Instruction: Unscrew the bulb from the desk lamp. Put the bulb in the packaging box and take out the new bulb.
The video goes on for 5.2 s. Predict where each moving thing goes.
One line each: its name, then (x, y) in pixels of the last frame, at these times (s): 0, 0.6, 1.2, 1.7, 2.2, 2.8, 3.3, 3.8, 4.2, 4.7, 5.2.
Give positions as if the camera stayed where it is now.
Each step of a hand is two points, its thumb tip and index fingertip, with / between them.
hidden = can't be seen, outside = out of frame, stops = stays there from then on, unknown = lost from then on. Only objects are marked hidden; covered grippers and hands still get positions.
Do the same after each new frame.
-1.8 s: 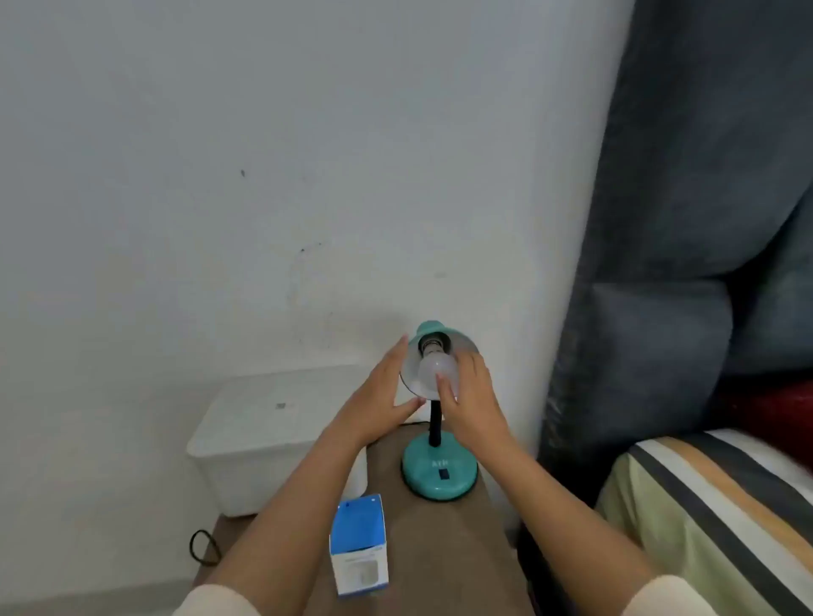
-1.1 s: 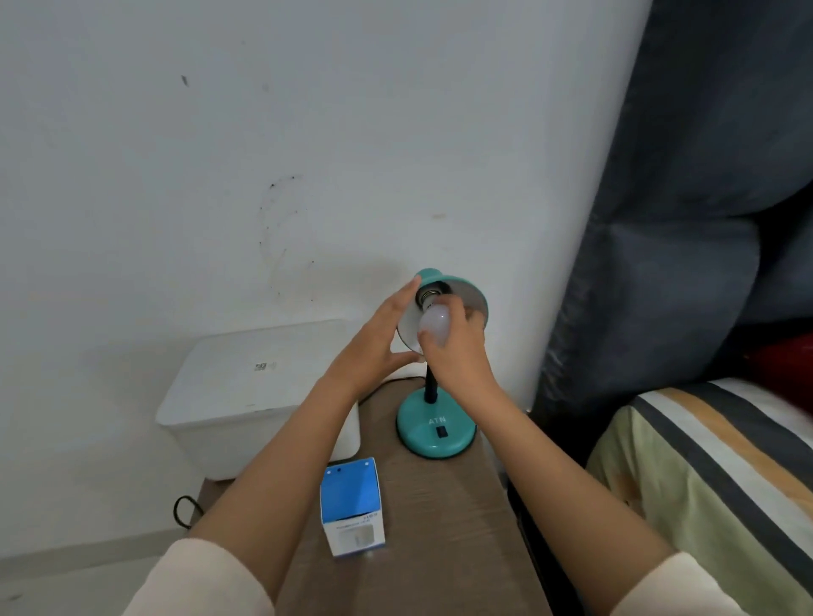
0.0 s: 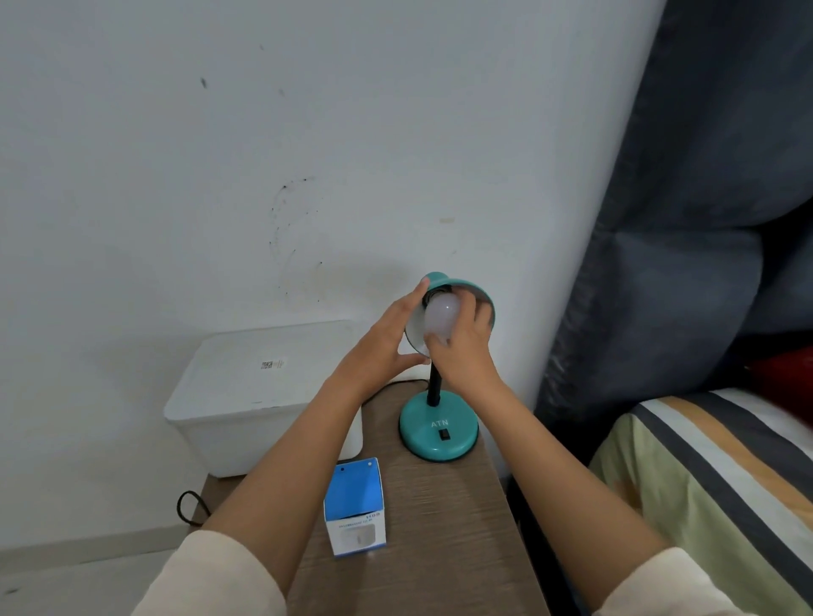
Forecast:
small white light bulb: (441, 314) (441, 322) (443, 323) (438, 323) (440, 321) (441, 314) (442, 319) (441, 328) (448, 330) (442, 518) (428, 539)
left hand: (435, 354)/(426, 279) (431, 354)/(423, 278) (435, 354)/(424, 279) (433, 355)/(421, 281) (432, 354)/(421, 279) (432, 355)/(422, 281) (432, 356)/(422, 282) (429, 358)/(421, 283) (415, 348)/(416, 292) (370, 520)/(336, 455) (371, 520)/(334, 455)
right hand: (430, 332)/(453, 289) (425, 332)/(448, 297) (426, 331)/(452, 295) (423, 333)/(433, 296) (435, 337)/(434, 294) (433, 328)/(449, 288) (427, 321)/(445, 290) (423, 340)/(447, 309) (427, 338)/(448, 310) (424, 526)/(442, 483) (410, 546)/(428, 504)

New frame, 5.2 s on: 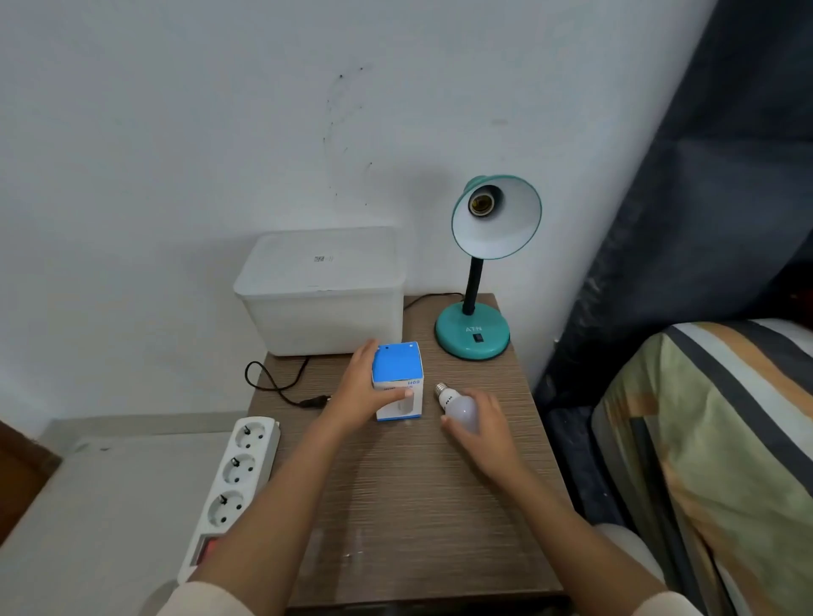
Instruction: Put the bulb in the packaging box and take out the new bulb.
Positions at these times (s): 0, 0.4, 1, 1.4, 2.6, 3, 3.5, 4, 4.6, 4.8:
small white light bulb: (460, 408) (436, 422) stops
large white light bulb: hidden hidden hidden hidden (396, 376) (394, 376) (398, 375) (410, 364) (440, 373) (439, 366)
left hand: (411, 390)/(379, 339) (410, 393)/(378, 339) (407, 393)/(379, 339) (406, 393)/(380, 338) (406, 405)/(375, 331) (407, 402)/(372, 331) (407, 407)/(373, 333) (412, 405)/(378, 335) (403, 401)/(382, 336) (405, 402)/(384, 335)
right hand: (443, 415)/(460, 387) (432, 368)/(441, 344) (400, 377)/(398, 339) (397, 374)/(399, 346) (419, 332)/(414, 323) (393, 386)/(389, 359) (395, 385)/(387, 362) (398, 375)/(403, 343) (416, 387)/(444, 362) (423, 385)/(436, 350)

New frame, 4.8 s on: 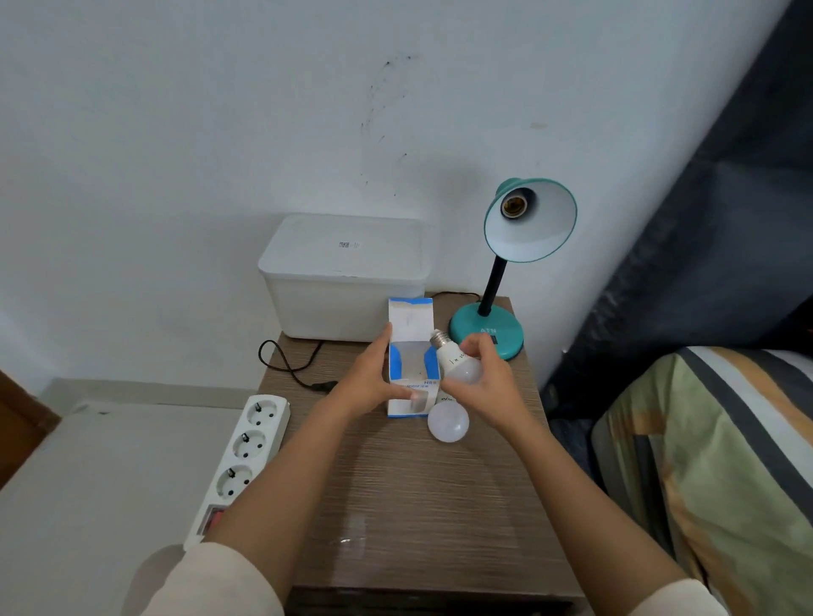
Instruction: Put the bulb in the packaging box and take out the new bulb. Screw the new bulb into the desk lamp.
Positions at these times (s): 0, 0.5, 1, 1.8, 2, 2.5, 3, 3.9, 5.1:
large white light bulb: (457, 362) (457, 330) (448, 340) (446, 352) (444, 351) (475, 331) (530, 229) (525, 220) (531, 216)
left hand: (420, 395)/(404, 326) (420, 393)/(395, 322) (418, 393)/(393, 330) (412, 387)/(407, 345) (413, 387)/(406, 344) (407, 360)/(398, 322) (504, 258)/(505, 178) (506, 258)/(518, 171) (505, 257)/(518, 169)
right hand: (440, 380)/(456, 347) (445, 316)/(457, 297) (432, 340)/(437, 316) (428, 360)/(438, 321) (429, 357)/(438, 320) (464, 330)/(473, 299) (525, 222)/(532, 206) (506, 224)/(533, 209) (520, 209)/(546, 207)

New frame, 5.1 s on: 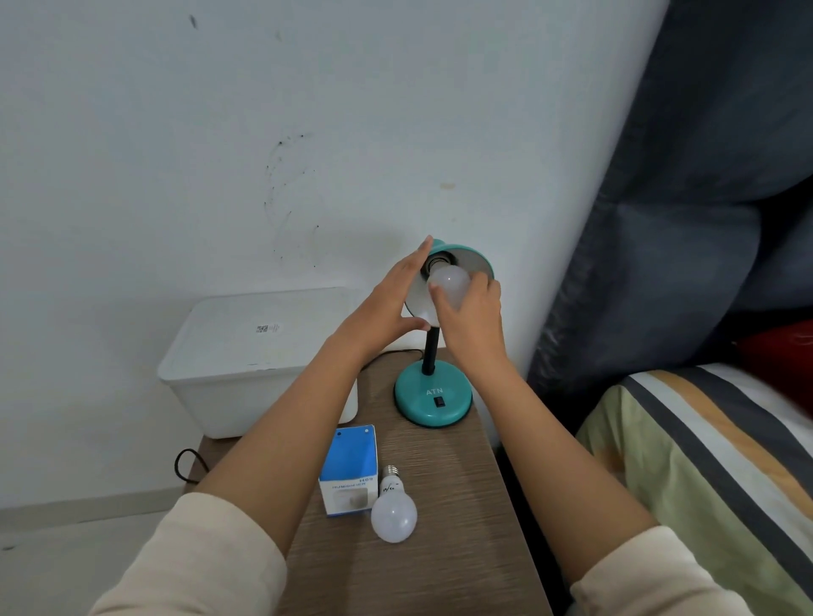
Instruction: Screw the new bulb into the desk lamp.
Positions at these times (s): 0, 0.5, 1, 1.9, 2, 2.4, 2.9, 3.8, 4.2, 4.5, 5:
right hand: (435, 280)/(463, 271) (430, 286)/(467, 261) (426, 287)/(463, 274) (427, 295)/(463, 271) (425, 304)/(458, 266) (435, 285)/(462, 273) (428, 291)/(467, 273) (429, 290)/(462, 275) (430, 299)/(460, 273) (432, 300)/(465, 270) (427, 293)/(457, 273)

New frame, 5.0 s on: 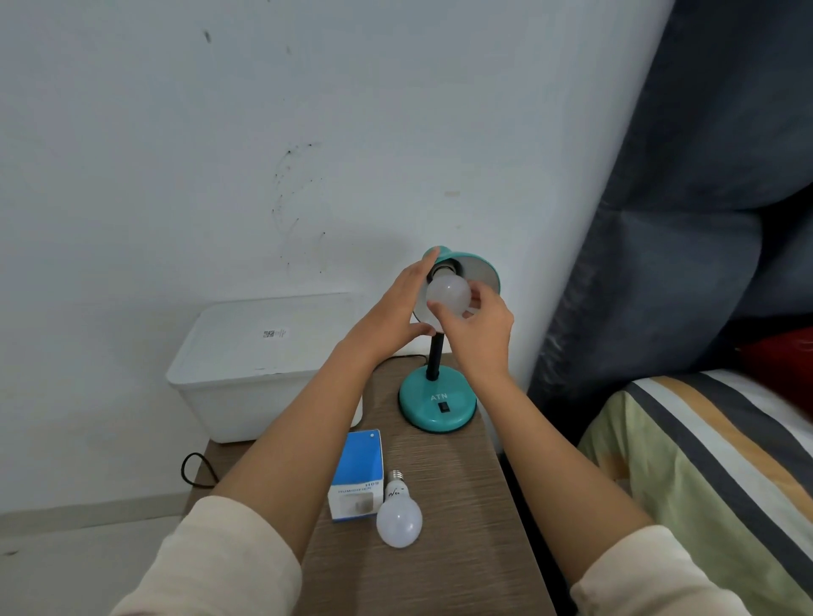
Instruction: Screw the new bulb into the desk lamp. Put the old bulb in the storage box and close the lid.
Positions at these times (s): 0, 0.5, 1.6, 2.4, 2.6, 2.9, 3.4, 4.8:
small white light bulb: (399, 516) (399, 516) (399, 516) (399, 516) (399, 516) (399, 516) (399, 516) (410, 469)
white storage box lid: (269, 337) (269, 337) (271, 336) (266, 381) (294, 494) outside outside outside
left hand: (437, 331)/(434, 250) (421, 324)/(430, 251) (209, 352)/(198, 342) (154, 430)/(144, 399) (179, 566)/(163, 519) outside outside (237, 371)/(164, 358)
right hand: (432, 299)/(462, 279) (444, 306)/(463, 288) (338, 328)/(357, 313) (364, 383)/(382, 349) (398, 504)/(404, 461) outside/(462, 592) outside (388, 481)/(413, 453)

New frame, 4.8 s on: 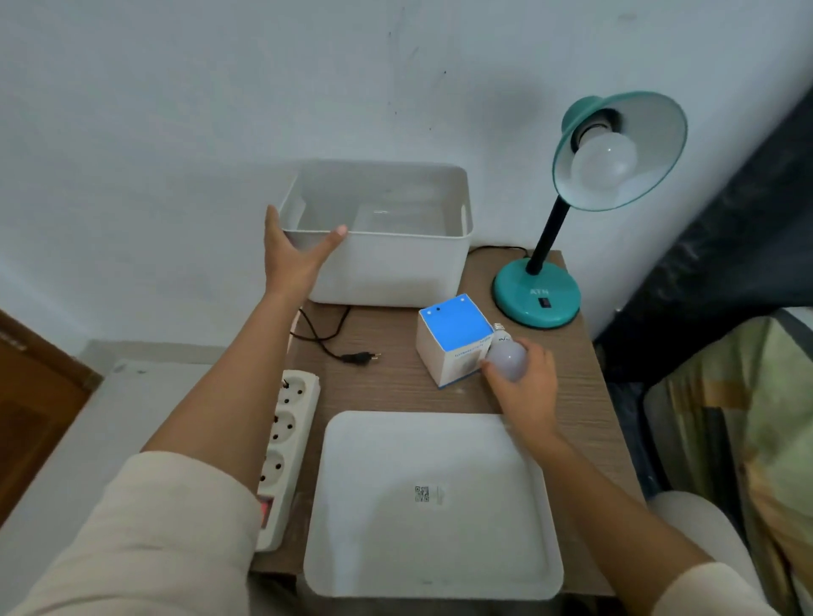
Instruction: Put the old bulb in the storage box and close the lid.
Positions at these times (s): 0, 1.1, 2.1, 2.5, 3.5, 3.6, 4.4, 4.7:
small white light bulb: (507, 356) (403, 210) (413, 211) (413, 211) (413, 211) (413, 211) hidden hidden
white storage box lid: (432, 500) (432, 500) (432, 500) (429, 477) (451, 471) (453, 455) (375, 211) (379, 205)
left hand: (344, 227)/(270, 206) (347, 226)/(282, 195) (322, 282)/(299, 269) (370, 471)/(328, 430) (385, 502)/(330, 439) (382, 484)/(321, 418) (312, 198)/(284, 179) (323, 190)/(301, 179)
right hand: (483, 363)/(511, 342) (392, 225)/(404, 198) (466, 241)/(476, 213) (526, 449)/(527, 419) (557, 504)/(587, 453) (575, 484)/(608, 428) (453, 189)/(456, 178) (449, 185)/(447, 190)

